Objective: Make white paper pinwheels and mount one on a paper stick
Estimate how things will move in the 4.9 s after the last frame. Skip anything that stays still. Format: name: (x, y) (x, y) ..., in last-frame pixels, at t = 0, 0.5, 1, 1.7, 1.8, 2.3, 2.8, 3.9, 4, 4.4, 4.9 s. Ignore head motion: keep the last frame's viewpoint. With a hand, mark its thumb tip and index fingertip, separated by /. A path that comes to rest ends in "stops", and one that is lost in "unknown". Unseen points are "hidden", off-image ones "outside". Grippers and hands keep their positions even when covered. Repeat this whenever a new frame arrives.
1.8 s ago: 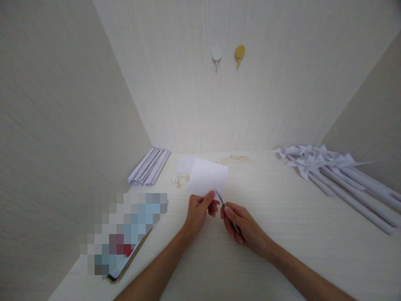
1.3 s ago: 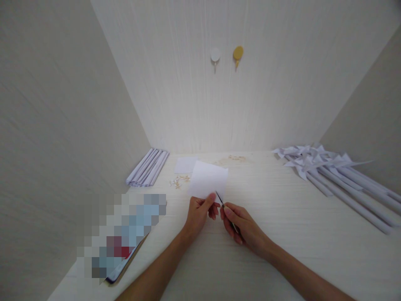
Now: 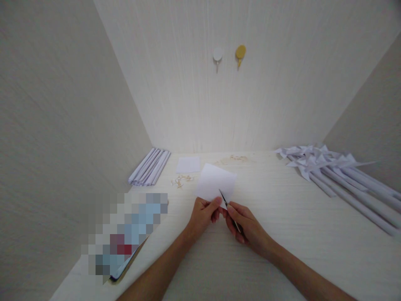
creased white paper square: (216, 185) (218, 185) (218, 185) (208, 174) (210, 174) (211, 175) (213, 176) (211, 179) (212, 180) (211, 181) (215, 183)
left hand: (223, 196)/(223, 216) (223, 197)/(224, 217) (202, 182)/(203, 191) (212, 187)/(210, 192) (214, 188)/(213, 190) (216, 190)/(215, 191) (216, 191)/(216, 191) (216, 191)/(216, 188) (217, 191)/(217, 189) (216, 191)/(217, 189) (219, 195)/(220, 192)

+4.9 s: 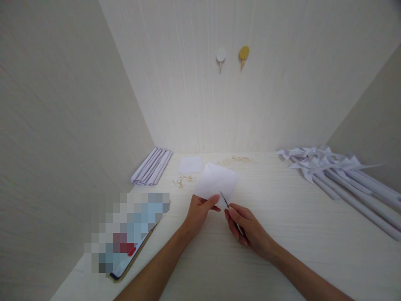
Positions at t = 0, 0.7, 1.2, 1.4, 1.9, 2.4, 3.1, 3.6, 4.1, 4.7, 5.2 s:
creased white paper square: (217, 184) (218, 186) (217, 186) (216, 186) (218, 187) (218, 188) (208, 174) (208, 175) stops
left hand: (221, 195)/(222, 193) (222, 196)/(224, 196) (223, 197)/(221, 195) (222, 198)/(221, 195) (223, 199)/(222, 198) (208, 186)/(205, 189) (214, 188)/(212, 196) (216, 189)/(218, 200) (222, 192)/(222, 210) (220, 191)/(222, 206) (218, 191)/(223, 205)

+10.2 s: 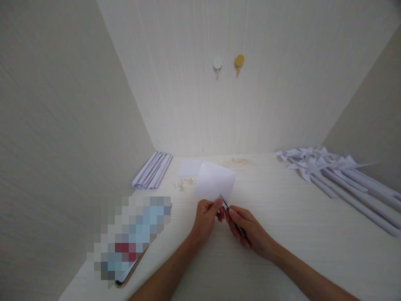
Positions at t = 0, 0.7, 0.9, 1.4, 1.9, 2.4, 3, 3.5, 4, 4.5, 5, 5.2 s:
creased white paper square: (215, 183) (216, 183) (212, 186) (215, 188) (217, 189) (224, 192) (214, 188) (219, 190) (218, 189) (211, 187) (219, 194) (218, 195)
small metal thread snips: (232, 216) (233, 215) (232, 216) (232, 215) (233, 214) (235, 219) (232, 215) (234, 216) (234, 217) (241, 205) stops
left hand: (224, 196)/(225, 217) (224, 197)/(224, 213) (216, 193)/(217, 204) (217, 194)/(216, 204) (218, 194)/(217, 204) (223, 198)/(220, 207) (217, 194)/(216, 201) (219, 197)/(219, 205) (220, 196)/(219, 203) (213, 193)/(214, 202) (226, 200)/(224, 207) (227, 201)/(225, 210)
right hand: (226, 208)/(227, 222) (227, 207)/(227, 222) (225, 208)/(228, 224) (225, 208)/(227, 223) (226, 208)/(228, 222) (226, 208)/(227, 221) (225, 207)/(224, 221) (227, 208)/(227, 220) (226, 208)/(227, 221) (229, 206)/(232, 210) (227, 207)/(231, 216) (226, 208)/(233, 218)

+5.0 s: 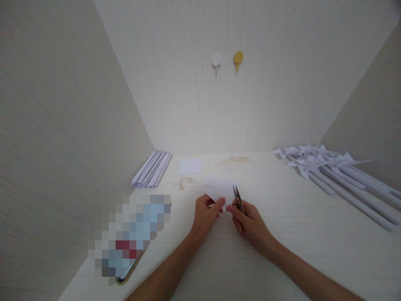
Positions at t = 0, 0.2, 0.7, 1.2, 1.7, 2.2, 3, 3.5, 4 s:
creased white paper square: (219, 191) (217, 193) (214, 188) (216, 189) (216, 190) (216, 194) (199, 185) stops
small metal thread snips: (239, 201) (238, 202) (239, 203) (240, 201) (240, 202) (240, 202) (230, 204) (230, 216) (230, 216)
left hand: (225, 197)/(223, 204) (226, 199)/(225, 207) (224, 198)/(220, 205) (226, 201)/(222, 210) (227, 201)/(223, 203) (227, 202)/(223, 199) (212, 188)/(211, 194) (213, 188)/(215, 191) (213, 190)/(217, 195)
right hand: (226, 205)/(230, 214) (225, 206)/(232, 216) (224, 209)/(229, 212) (225, 203)/(233, 213) (226, 204)/(233, 213) (224, 206)/(233, 214) (229, 201)/(223, 211) (223, 208)/(227, 222) (222, 209)/(229, 225)

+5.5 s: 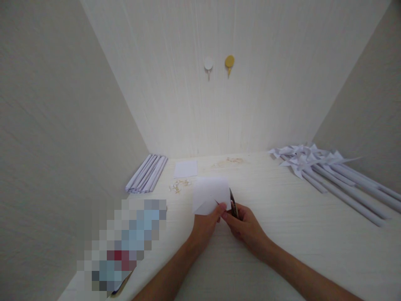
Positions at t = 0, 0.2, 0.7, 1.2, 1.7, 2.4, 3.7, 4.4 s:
creased white paper square: (211, 195) (214, 197) (221, 198) (213, 192) (214, 194) stops
small metal thread snips: (233, 205) (235, 205) (252, 196) (235, 204) (237, 204) stops
left hand: (223, 203)/(218, 214) (210, 193)/(213, 197) (227, 205)/(223, 206) (223, 200)/(219, 202) (222, 201)/(216, 211) (223, 203)/(217, 213) (224, 202)/(221, 208) (225, 205)/(222, 200)
right hand: (220, 210)/(221, 219) (220, 212)/(228, 218) (238, 195)/(243, 204) (222, 211)/(230, 218) (222, 212)/(225, 217) (223, 205)/(232, 217) (221, 208)/(229, 218) (222, 210)/(233, 218)

